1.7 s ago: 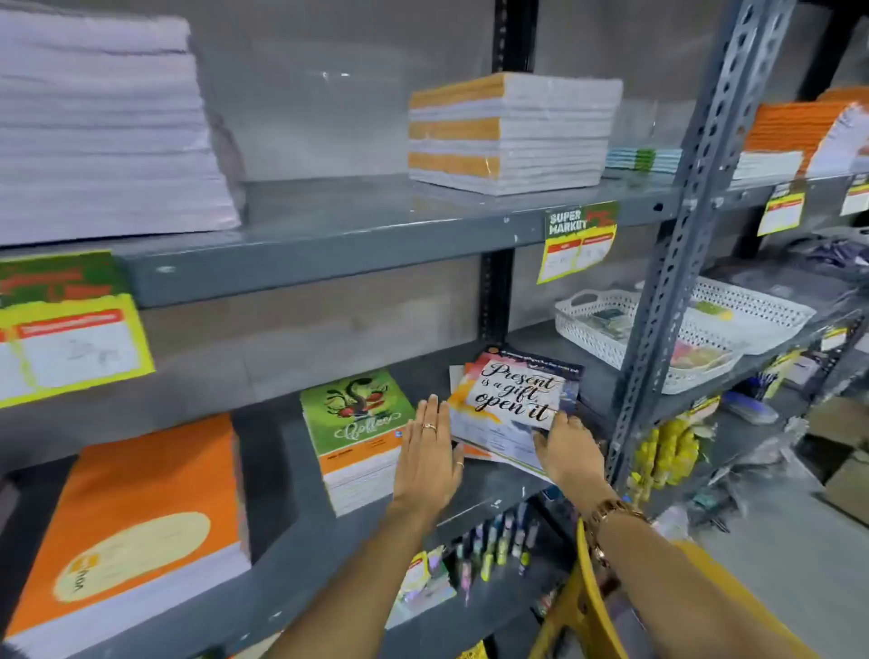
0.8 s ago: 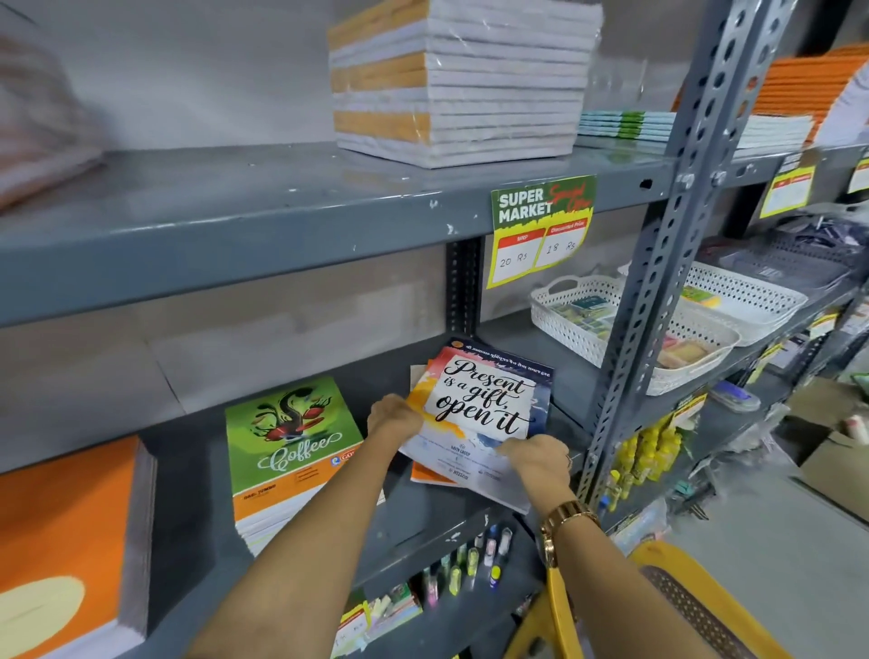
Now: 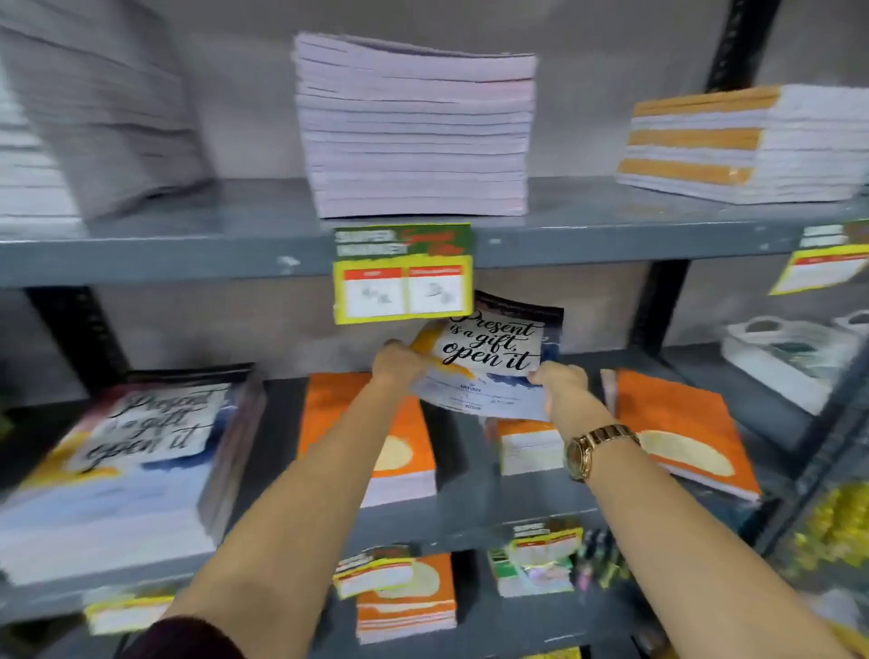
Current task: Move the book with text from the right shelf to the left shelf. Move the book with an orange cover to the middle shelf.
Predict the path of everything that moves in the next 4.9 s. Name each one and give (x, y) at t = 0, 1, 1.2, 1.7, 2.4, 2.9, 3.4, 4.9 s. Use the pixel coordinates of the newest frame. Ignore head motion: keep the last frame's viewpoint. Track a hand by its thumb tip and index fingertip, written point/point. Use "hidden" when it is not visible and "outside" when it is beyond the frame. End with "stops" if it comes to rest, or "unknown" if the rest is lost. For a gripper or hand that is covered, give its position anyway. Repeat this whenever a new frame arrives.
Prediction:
book with "Present is a gift, open it" text: (486, 356) (199, 433) (201, 433) (171, 430) stops
orange notebook with a cream oval label: (679, 428) (679, 428) (679, 428) (679, 428) (679, 428) (692, 418) (695, 391) (368, 426)
left hand: (416, 358)/(408, 359) (17, 493)/(10, 502) (9, 501)/outside (252, 394)/(252, 372) (593, 399)/(594, 378) (643, 439)/(617, 414) (647, 406)/(621, 388) (342, 443)/(319, 414)
right hand: (532, 375)/(541, 376) (194, 461)/(225, 446) (188, 465)/(214, 447) (404, 418)/(414, 405) (692, 446)/(706, 438) (701, 452)/(733, 463) (721, 420)/(740, 423) (448, 421)/(454, 406)

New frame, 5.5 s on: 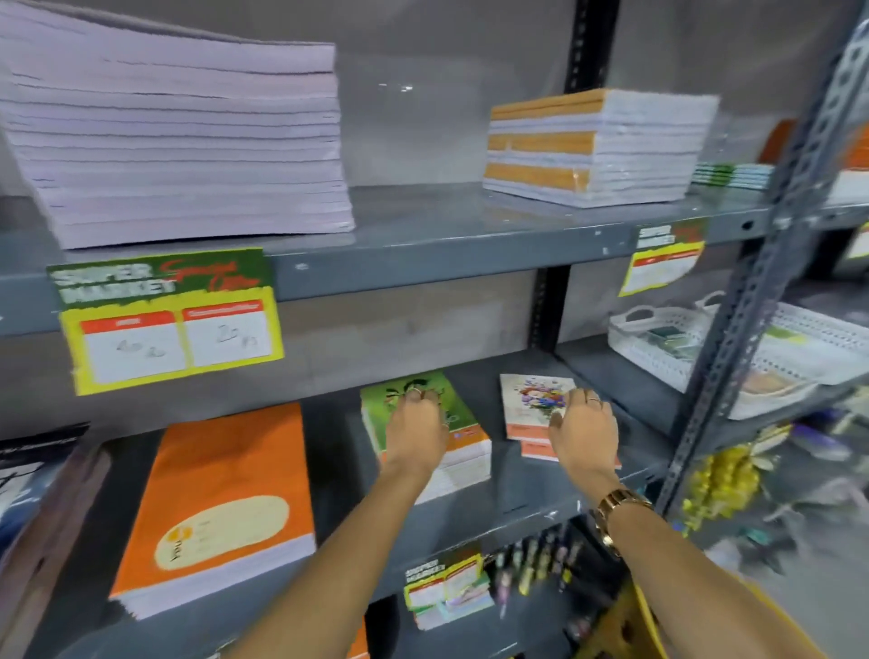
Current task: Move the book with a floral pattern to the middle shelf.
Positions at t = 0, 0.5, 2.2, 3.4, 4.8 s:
white notebook with a floral bouquet cover: (536, 405) (543, 406) (428, 406) (396, 428) (396, 428)
white notebook with a floral bouquet cover: (539, 451) (539, 451) (539, 451) (564, 419) (433, 403)
left hand: (432, 410)/(430, 396) (551, 478)/(541, 508) (384, 542)/(384, 518) (523, 512)/(522, 507) (424, 547)/(416, 507)
right hand: (561, 418)/(573, 401) (565, 417)/(594, 421) (472, 413)/(471, 412) (558, 443)/(609, 440) (482, 400)/(479, 407)

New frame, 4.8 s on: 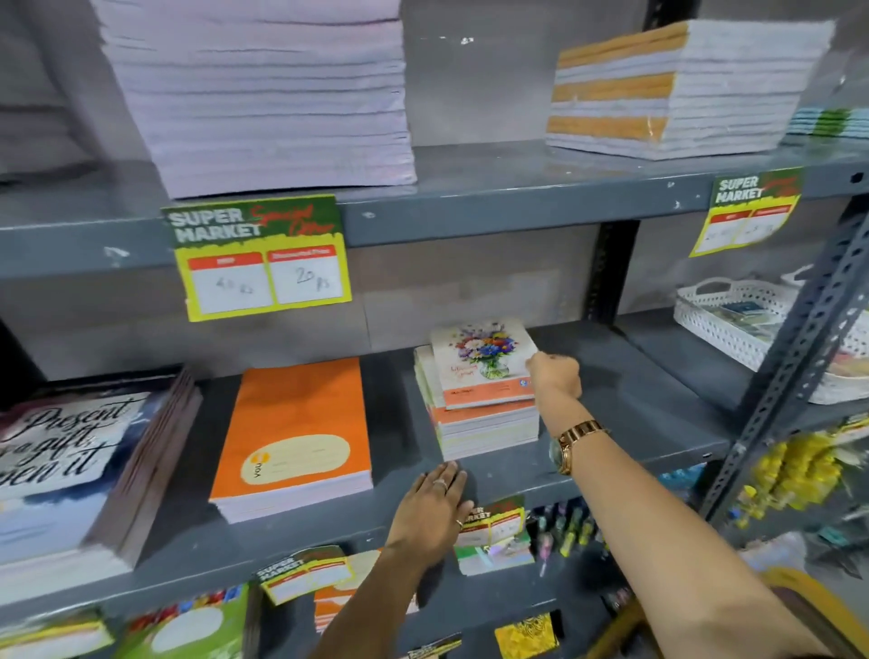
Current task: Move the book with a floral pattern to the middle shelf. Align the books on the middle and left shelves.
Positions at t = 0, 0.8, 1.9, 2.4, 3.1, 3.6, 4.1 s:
white notebook with a floral bouquet cover: (485, 361) (469, 372) (470, 371) stops
left hand: (470, 495)/(463, 459) (433, 462)/(425, 433) (444, 420)/(442, 389) (440, 422)/(441, 399) (446, 429)/(443, 394) (344, 417)/(328, 382) (265, 488)/(256, 450)
right hand: (533, 362)/(529, 370) (518, 368)/(522, 365) (525, 408)/(514, 380) (523, 407)/(517, 381) (530, 407)/(517, 377) (433, 419)/(430, 396) (317, 474)/(319, 431)

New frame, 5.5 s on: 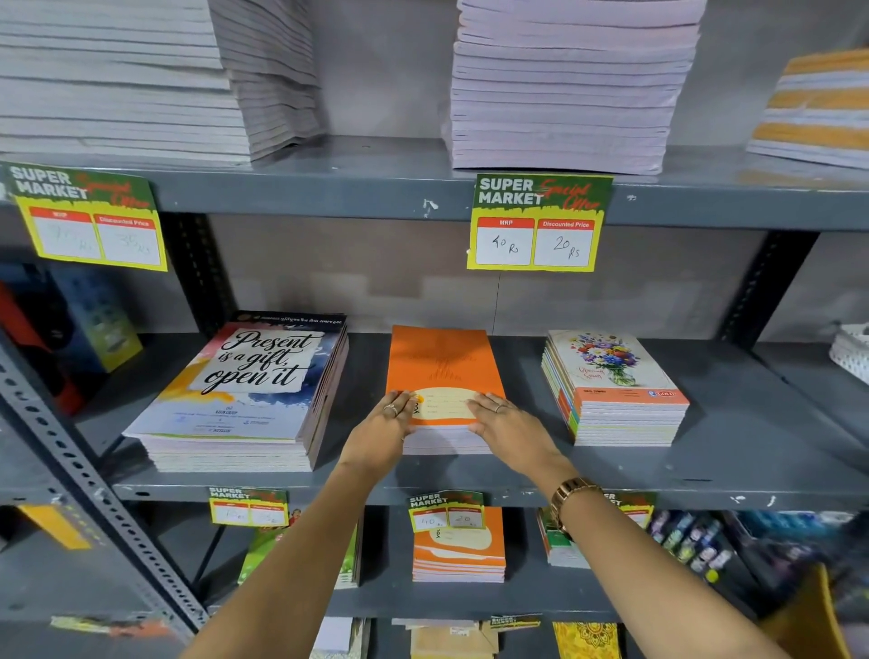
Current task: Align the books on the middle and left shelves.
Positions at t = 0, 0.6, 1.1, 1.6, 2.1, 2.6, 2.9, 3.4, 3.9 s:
left hand: (406, 419)/(414, 385) (404, 422)/(413, 386) (394, 418)/(395, 368) (234, 408)/(239, 370) (209, 435)/(190, 397) (208, 421)/(203, 385) stops
right hand: (471, 421)/(467, 394) (471, 423)/(468, 393) (467, 411)/(471, 388) (326, 403)/(324, 373) (240, 436)/(246, 394) (253, 424)/(259, 388) (254, 424)/(259, 389) (236, 427)/(260, 389) (240, 428)/(256, 387)

